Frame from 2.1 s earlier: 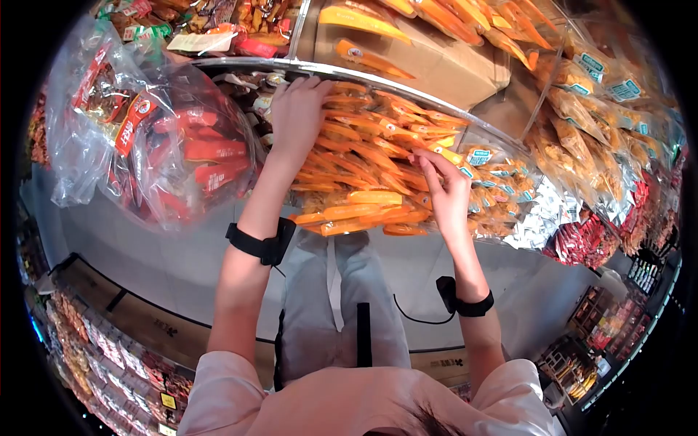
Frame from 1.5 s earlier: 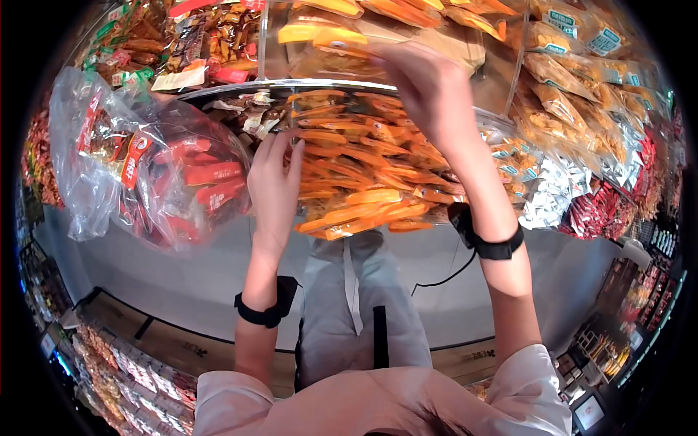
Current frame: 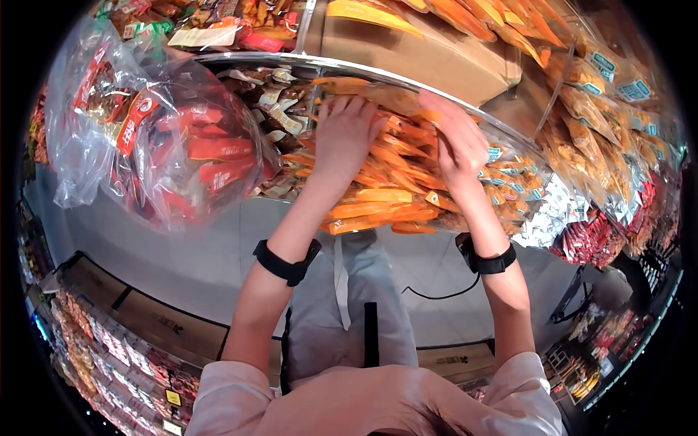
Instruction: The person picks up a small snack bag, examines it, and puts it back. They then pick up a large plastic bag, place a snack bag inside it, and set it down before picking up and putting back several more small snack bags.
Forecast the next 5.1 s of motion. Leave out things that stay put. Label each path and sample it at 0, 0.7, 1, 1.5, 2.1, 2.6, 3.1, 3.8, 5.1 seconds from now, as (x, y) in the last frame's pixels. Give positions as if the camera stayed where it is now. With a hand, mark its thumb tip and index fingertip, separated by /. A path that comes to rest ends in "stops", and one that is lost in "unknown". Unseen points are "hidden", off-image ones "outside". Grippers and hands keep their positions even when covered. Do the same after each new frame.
orange snack packet: (373, 16) (373, 16) (373, 16) (373, 16) (389, 7) (463, 277) (444, 280) (430, 172) hidden
orange snack packet: hidden hidden hidden hidden (372, 5) (372, 5) (372, 5) (372, 5) (406, 9)
left hand: (382, 117)/(373, 106) (399, 134)/(394, 118) (391, 133)/(387, 120) (388, 136)/(383, 123) (358, 3)/outside (444, 274)/(459, 268) (440, 268)/(439, 266) (408, 159)/(413, 147) (396, 23)/outside
right hand: (437, 121)/(426, 97) (420, 120)/(410, 89) (419, 118)/(410, 89) (392, 112)/(390, 103) (484, 205)/(488, 191) (457, 286)/(464, 257) (446, 281)/(442, 265) (448, 184)/(448, 164) (485, 213)/(485, 207)

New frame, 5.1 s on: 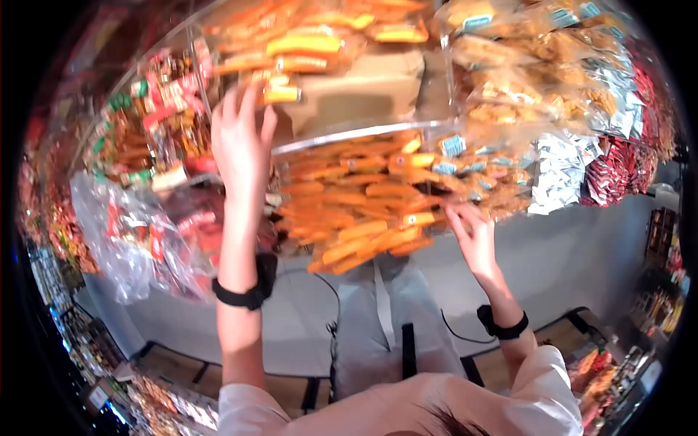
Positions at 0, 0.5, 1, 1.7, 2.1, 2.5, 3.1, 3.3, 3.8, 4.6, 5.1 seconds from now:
orange snack packet: (267, 93) (354, 215) (449, 194) (410, 168) (380, 161) (381, 162) (383, 164) (406, 156) hidden hidden hidden
left hand: (270, 106)/(260, 77) (328, 266)/(338, 251) (380, 207)/(386, 185) (386, 181)/(386, 167) (391, 194)/(392, 177) (391, 196)/(392, 179) (392, 194)/(393, 176) (386, 184)/(384, 161) (392, 171)/(392, 166) (388, 170)/(387, 171) (345, 135)/(343, 123)
right hand: (450, 210)/(449, 204) (445, 209)/(401, 220) (466, 214)/(468, 194) (435, 173)/(420, 154) (395, 161)/(385, 149) (387, 163)/(389, 161) (393, 164)/(395, 165) (422, 152)/(422, 151) (406, 154)/(408, 155) (406, 158)/(411, 158) (421, 172)/(423, 166)

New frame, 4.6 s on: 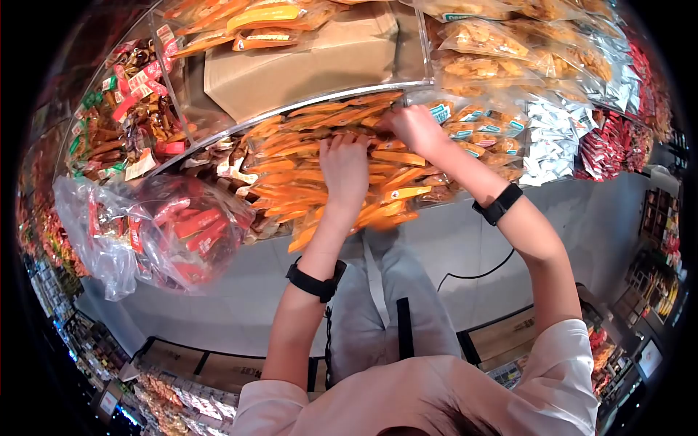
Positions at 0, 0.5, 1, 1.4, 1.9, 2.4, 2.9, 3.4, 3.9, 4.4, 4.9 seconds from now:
orange snack packet: (267, 39) (267, 39) (280, 69) (400, 232) (414, 207) (429, 179) (381, 110) (361, 110) hidden hidden hidden
orange snack packet: hidden (209, 52) (209, 52) (209, 52) (209, 52) (209, 52) (209, 52) (209, 52) (209, 52) (209, 52) (231, 41)
left hand: (364, 140)/(363, 141) (304, 100)/(300, 87) (232, 101)/(225, 86) (397, 259)/(420, 239) (401, 191)/(404, 176) (389, 153)/(383, 141) (370, 135)/(374, 124) (368, 143)/(372, 133) (370, 140)/(376, 135) (245, 110)/(249, 87) (239, 13)/(238, 9)
right hand: (384, 126)/(390, 126) (398, 138)/(401, 132) (451, 175)/(447, 171) (433, 248)/(415, 213) (429, 199)/(425, 194) (444, 185)/(445, 170) (418, 129)/(399, 101) (376, 126)/(378, 126) (377, 118)/(375, 116) (429, 148)/(422, 134) (428, 178)/(424, 169)

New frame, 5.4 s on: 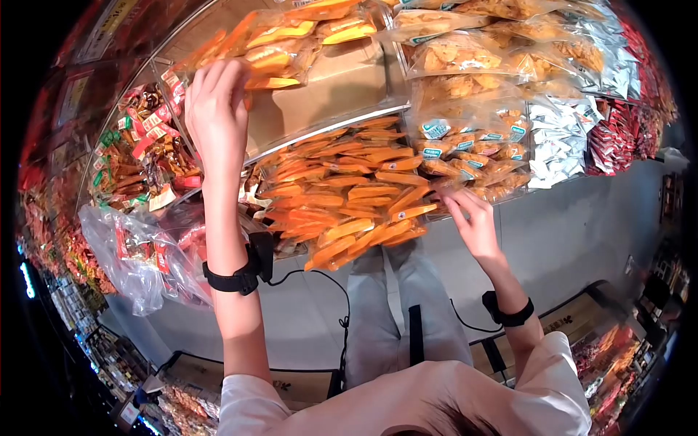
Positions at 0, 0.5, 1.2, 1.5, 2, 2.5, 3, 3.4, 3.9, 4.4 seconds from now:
orange snack packet: (242, 93) (334, 184) (355, 209) (363, 225) (374, 227) (384, 232) (385, 232) (404, 157) (344, 147) (366, 130)
orange snack packet: (234, 78) (264, 165) (309, 217) (299, 224) (222, 128) (295, 128) stops
left hand: (244, 79)/(245, 70) (190, 146)/(187, 143) (256, 175)/(258, 168) (274, 188)/(272, 181) (202, 187)/(214, 167) (341, 232)/(342, 226) (345, 222)/(344, 217) (355, 160)/(345, 147) (370, 166)/(357, 153) (368, 165)/(356, 149)
right hand: (447, 198)/(442, 191) (447, 200)/(441, 192) (371, 250)/(353, 177) (384, 207)/(367, 204) (394, 209)/(375, 201) (407, 244)/(382, 258) (404, 230)/(401, 220) (438, 173)/(423, 149) (362, 156)/(355, 145) (376, 146)/(364, 128)

